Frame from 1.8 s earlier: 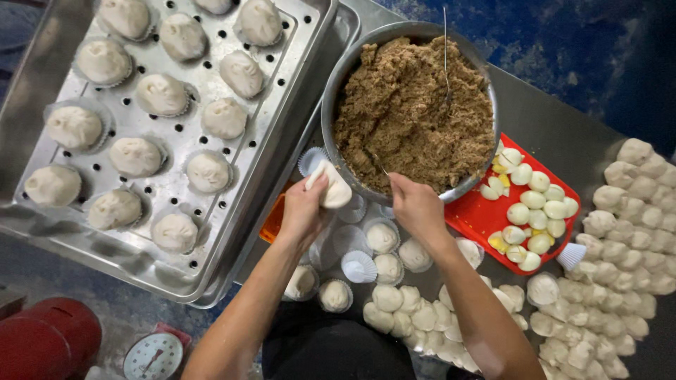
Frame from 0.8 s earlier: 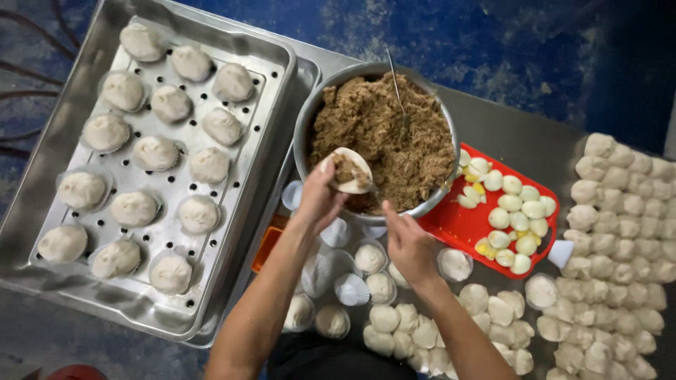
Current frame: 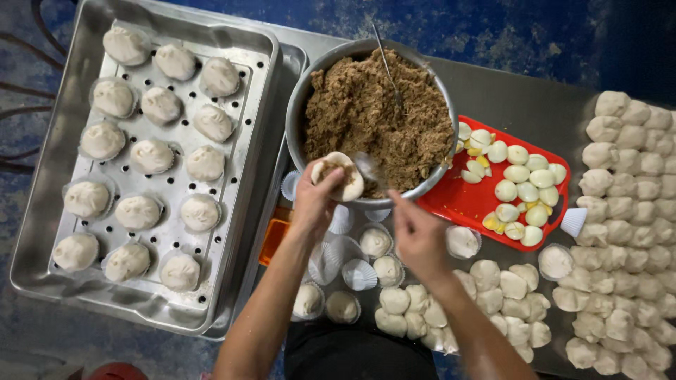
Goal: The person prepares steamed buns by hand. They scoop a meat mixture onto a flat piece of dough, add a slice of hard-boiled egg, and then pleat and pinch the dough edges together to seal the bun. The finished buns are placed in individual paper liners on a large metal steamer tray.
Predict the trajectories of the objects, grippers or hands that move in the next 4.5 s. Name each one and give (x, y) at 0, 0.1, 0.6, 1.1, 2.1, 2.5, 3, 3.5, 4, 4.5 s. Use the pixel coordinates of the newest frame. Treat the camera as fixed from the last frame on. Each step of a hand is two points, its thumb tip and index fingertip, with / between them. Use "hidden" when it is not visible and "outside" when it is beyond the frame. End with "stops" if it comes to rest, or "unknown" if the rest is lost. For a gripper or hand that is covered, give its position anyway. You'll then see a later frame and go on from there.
small metal spoon: (376, 178) (364, 183) (359, 191) (370, 186) (384, 172) stops
white dough piece for a bun: (339, 176) (341, 178) (340, 186) (337, 187) (332, 240) (337, 255) (337, 259) (331, 242) (407, 244) (411, 276)
hard-boiled egg slice: hidden hidden hidden hidden hidden hidden hidden (467, 167) (409, 253) (408, 287)
left hand: (340, 173)/(335, 161) (342, 172)/(335, 158) (332, 176)/(334, 166) (331, 179)/(335, 169) (330, 242)/(333, 222) (333, 257)/(335, 234) (331, 261)/(335, 240) (328, 241)/(331, 225) (402, 256)/(406, 227) (415, 294)/(410, 256)
right hand: (397, 213)/(394, 194) (385, 219)/(382, 196) (382, 226)/(378, 203) (388, 218)/(385, 197) (444, 263)/(444, 255) (516, 247)/(518, 242) (469, 164)/(472, 157) (462, 164)/(471, 165) (416, 267)/(420, 253) (424, 305)/(427, 291)

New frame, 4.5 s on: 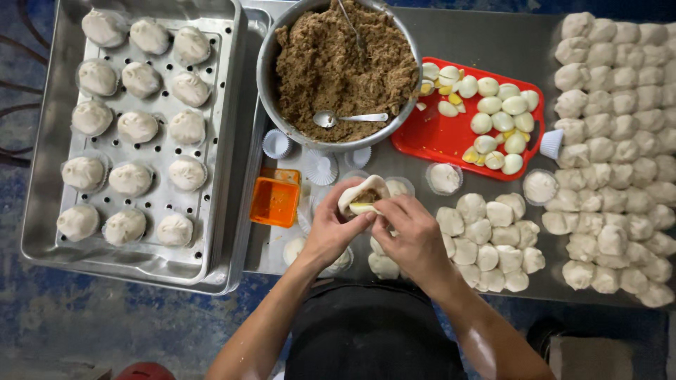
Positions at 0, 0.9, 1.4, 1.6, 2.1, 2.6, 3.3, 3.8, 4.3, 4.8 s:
white dough piece for a bun: (364, 197) (374, 228) (376, 215) (381, 230) (389, 228) (386, 225) (383, 218) (384, 214) (366, 224) (380, 241)
hard-boiled egg slice: (362, 208) (364, 230) (373, 217) (378, 229) (389, 229) hidden hidden hidden hidden hidden
left hand: (372, 216)/(366, 184) (381, 236)/(383, 213) (371, 225)/(368, 195) (377, 234)/(382, 203) (384, 234)/(391, 201) (375, 234)/(388, 203) (373, 229)/(363, 163) (373, 215)/(378, 192) (368, 249)/(362, 197) (360, 243)/(399, 214)
right hand: (377, 219)/(376, 204) (391, 235)/(391, 223) (398, 233)/(401, 222) (408, 236)/(408, 215) (406, 232)/(403, 200) (392, 239)/(396, 214) (387, 230)/(388, 220) (382, 226)/(389, 208) (391, 234)/(391, 216) (399, 248)/(399, 233)

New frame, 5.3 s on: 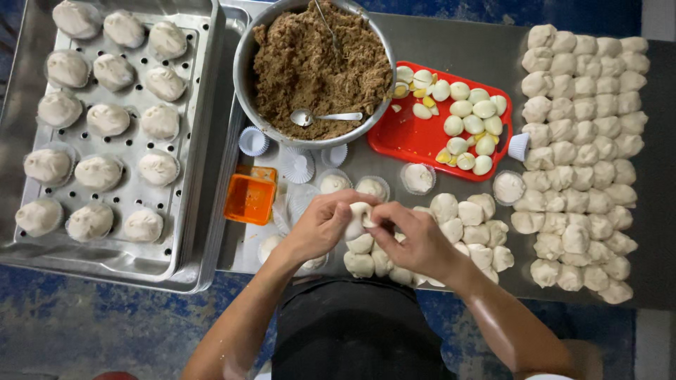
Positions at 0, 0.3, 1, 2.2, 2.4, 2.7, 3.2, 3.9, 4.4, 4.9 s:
white dough piece for a bun: (359, 218) (357, 203) (358, 213) (357, 254) (347, 250) (304, 203) (309, 189) (371, 181) (352, 199) (400, 197)
thin white paper liner: hidden hidden hidden hidden hidden (288, 208) (294, 206) (333, 179) (339, 210) (396, 198)
left hand: (347, 205)/(374, 201) (347, 195)/(357, 179) (354, 197)/(371, 191) (342, 228)/(367, 235) (312, 235)/(322, 227) (268, 233)/(290, 231) (268, 210)/(292, 203) (311, 201)/(328, 193) (320, 208)/(337, 190) (452, 371)/(489, 341)
right hand: (369, 226)/(373, 217) (376, 211)/(379, 204) (366, 220)/(370, 208) (355, 274)/(348, 235) (345, 260)/(344, 234) (308, 216)/(303, 198) (309, 203)/(311, 177) (367, 191)/(380, 165) (346, 215)/(359, 186) (389, 206)/(402, 188)

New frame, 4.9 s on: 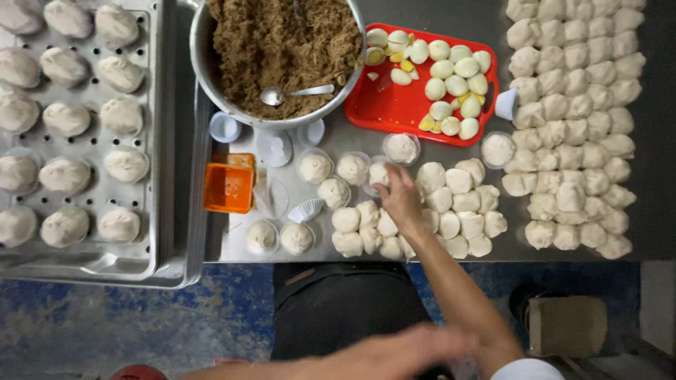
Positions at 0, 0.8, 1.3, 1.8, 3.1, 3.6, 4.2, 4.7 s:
small metal spoon: (296, 93) (296, 93) (296, 93) (296, 93) (296, 93) (266, 101) (267, 115) (270, 107)
white dough piece for a bun: (381, 175) hidden hidden (350, 179) stops
white dough piece for a bun: (368, 213) (373, 204) (317, 246) (304, 247) (271, 197) (249, 185) (226, 140) (224, 148)
left hand: (433, 379)/(471, 342) (315, 169)/(353, 156) (255, 187)/(320, 125) (254, 179)/(276, 136) (260, 184)/(274, 182) (230, 172)/(250, 169) (218, 138)/(227, 132) (213, 142)/(224, 135)
right hand: (371, 186)/(383, 165) (360, 219)/(378, 195) (362, 162)/(338, 101) (333, 236)/(333, 226) (318, 91)/(319, 83) (280, 101)/(286, 99) (273, 115)/(277, 119) (288, 107)/(286, 111)

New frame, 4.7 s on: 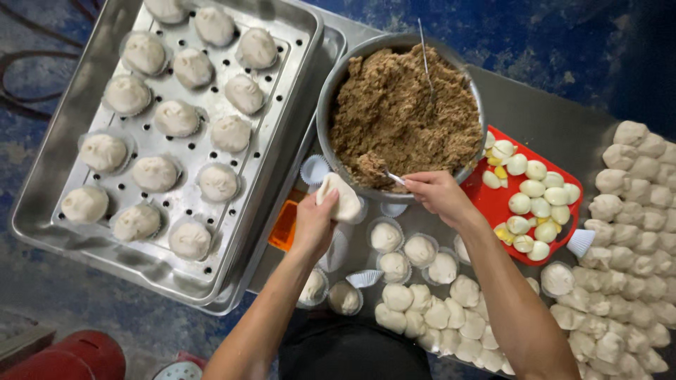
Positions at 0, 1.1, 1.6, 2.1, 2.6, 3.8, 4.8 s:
small metal spoon: (392, 176) (412, 184) (397, 190) (411, 197) (421, 188) (408, 175) (408, 175)
white dough piece for a bun: (339, 197) (377, 176) (376, 183) (375, 184) (378, 185) (390, 232) (397, 255)
hard-boiled egg slice: hidden (508, 192) (508, 192) (508, 192) (508, 192) (487, 196) (394, 251)
left hand: (334, 191)/(342, 185) (377, 169)/(379, 156) (376, 179)/(379, 165) (381, 183)/(378, 165) (367, 174)/(375, 167) (382, 219)/(392, 211) (405, 259)/(405, 234)
right hand: (410, 183)/(403, 183) (423, 211)/(424, 195) (417, 225)/(415, 207) (425, 223)/(426, 206) (434, 221)/(434, 205) (488, 201)/(493, 200) (428, 279)/(437, 265)

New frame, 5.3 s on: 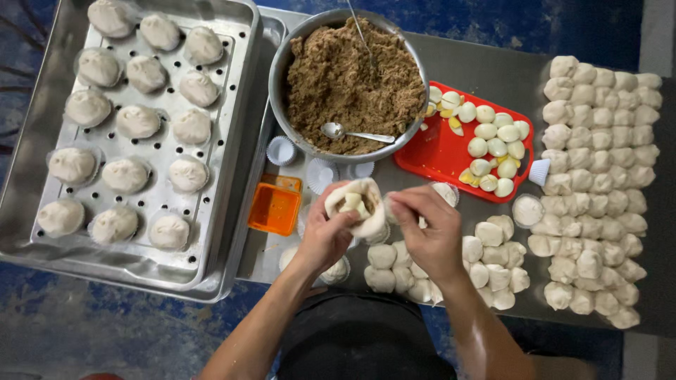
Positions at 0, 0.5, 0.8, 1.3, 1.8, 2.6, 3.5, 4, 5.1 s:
white dough piece for a bun: (356, 208) (375, 211) (375, 218) (376, 221) (378, 230) (380, 207) (373, 219) (373, 211) (376, 245)
hard-boiled egg slice: (353, 204) (372, 209) (373, 213) (375, 216) hidden hidden hidden hidden hidden
left hand: (354, 216)/(354, 185) (371, 221)/(377, 191) (371, 221)/(378, 193) (376, 222)/(387, 199) (379, 228)/(393, 202) (370, 212)/(380, 186) (353, 217)/(383, 196) (360, 193)/(376, 188) (375, 229)/(378, 227)
right hand: (390, 207)/(389, 192) (394, 217)/(400, 201) (396, 220)/(400, 204) (392, 226)/(393, 200) (383, 231)/(386, 218) (382, 217)/(390, 201) (392, 227)/(396, 206) (391, 218)/(391, 207) (384, 250)/(385, 242)

